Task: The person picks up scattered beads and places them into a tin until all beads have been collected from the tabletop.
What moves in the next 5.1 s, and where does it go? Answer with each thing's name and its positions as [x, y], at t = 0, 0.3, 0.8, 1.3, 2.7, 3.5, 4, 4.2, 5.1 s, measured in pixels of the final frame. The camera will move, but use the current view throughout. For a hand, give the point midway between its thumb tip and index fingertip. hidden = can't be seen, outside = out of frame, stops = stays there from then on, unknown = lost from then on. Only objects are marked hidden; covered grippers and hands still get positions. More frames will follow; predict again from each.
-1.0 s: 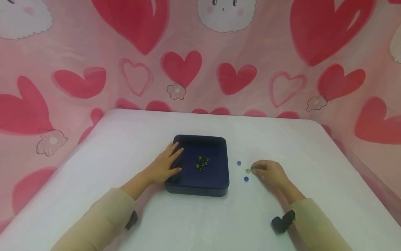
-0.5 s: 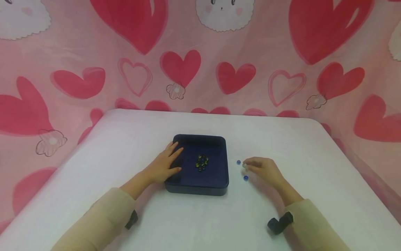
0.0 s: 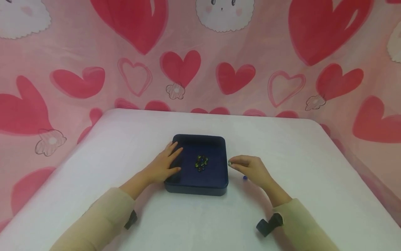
green glass bead: [230, 163] [218, 162] [203, 165] [194, 170] [194, 174] hidden hidden hidden hidden
right hand: [230, 164] [219, 164] [202, 166] [192, 171] [197, 166] [235, 160] [247, 164] [249, 166] [249, 170]

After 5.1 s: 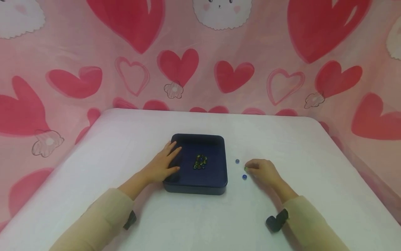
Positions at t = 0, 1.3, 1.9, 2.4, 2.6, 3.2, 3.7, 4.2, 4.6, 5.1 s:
yellow-green glass bead: [246, 169] [208, 165] [194, 167] stops
right hand: [248, 169] [207, 166] [192, 169] [190, 177] [190, 177] [194, 161] [222, 151] [238, 154] [246, 165] [247, 175]

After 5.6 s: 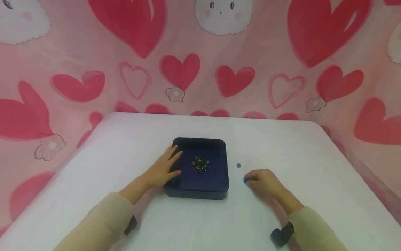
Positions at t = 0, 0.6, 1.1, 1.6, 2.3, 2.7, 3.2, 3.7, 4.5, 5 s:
dark blue glass bead: [246, 181] [243, 176] [230, 169] [215, 168] [202, 171] [196, 170] [195, 177] hidden hidden [202, 175]
right hand: [247, 182] [244, 177] [231, 170] [215, 169] [200, 173] [194, 171] [193, 178] [194, 181] [194, 174] [217, 159]

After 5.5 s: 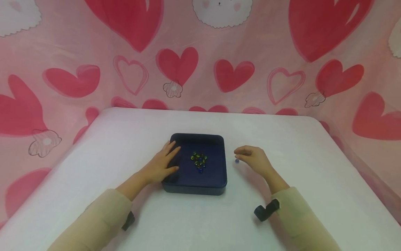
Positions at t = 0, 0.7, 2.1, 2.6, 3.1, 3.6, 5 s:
light blue glass bead: [237, 161] [237, 161] [228, 156] [217, 158] [202, 164] [193, 165] hidden
right hand: [235, 154] [238, 161] [229, 157] [217, 159] [202, 164] [192, 166] [190, 176]

